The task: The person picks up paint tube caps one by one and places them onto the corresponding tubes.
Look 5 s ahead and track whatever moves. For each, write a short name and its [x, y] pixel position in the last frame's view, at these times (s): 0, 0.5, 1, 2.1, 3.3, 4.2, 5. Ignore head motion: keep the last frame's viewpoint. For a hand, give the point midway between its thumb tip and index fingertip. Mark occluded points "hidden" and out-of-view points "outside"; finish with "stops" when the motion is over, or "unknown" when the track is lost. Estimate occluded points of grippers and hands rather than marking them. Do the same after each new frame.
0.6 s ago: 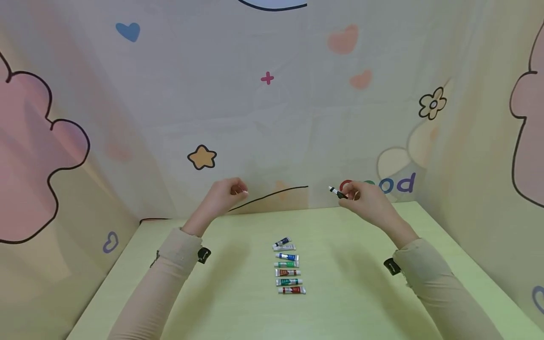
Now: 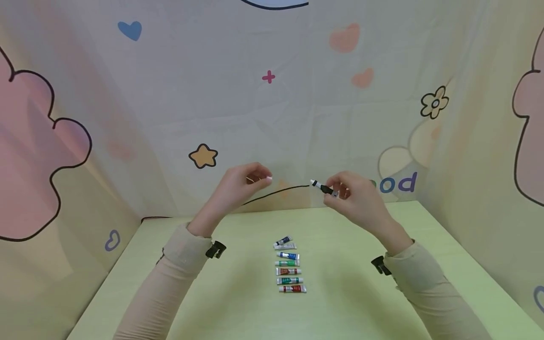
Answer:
black paint tube: [324, 188] [312, 191] [311, 196] [305, 200] [306, 203] [306, 208] [302, 211]
small white tube cap: [269, 178] [287, 182] [292, 190] [291, 195] [290, 200] [288, 208] [287, 211]
left hand: [274, 180] [290, 182] [296, 189] [294, 196] [294, 203] [292, 208] [291, 211]
right hand: [326, 192] [315, 195] [313, 198] [309, 202] [307, 207] [307, 209] [306, 211]

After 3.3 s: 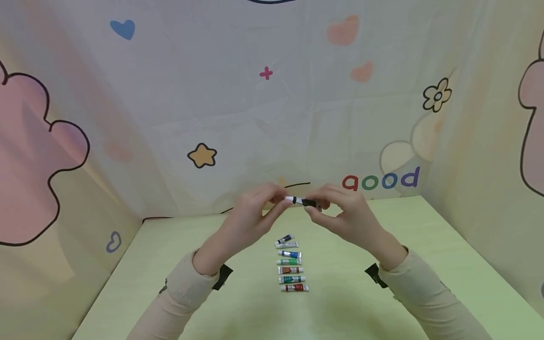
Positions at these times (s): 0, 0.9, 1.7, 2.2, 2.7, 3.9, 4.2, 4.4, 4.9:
black paint tube: [305, 202] [305, 207] [301, 210] [299, 210] [299, 213] [279, 176] [275, 170] [274, 175] [278, 198]
small white tube cap: [289, 199] [287, 207] [286, 210] [286, 209] [287, 213] [264, 176] [261, 171] [262, 175] [269, 198]
left hand: [292, 203] [291, 208] [290, 211] [290, 211] [290, 213] [269, 177] [266, 170] [267, 174] [271, 196]
right hand: [306, 206] [306, 208] [305, 210] [304, 212] [304, 210] [292, 174] [286, 169] [284, 174] [287, 195]

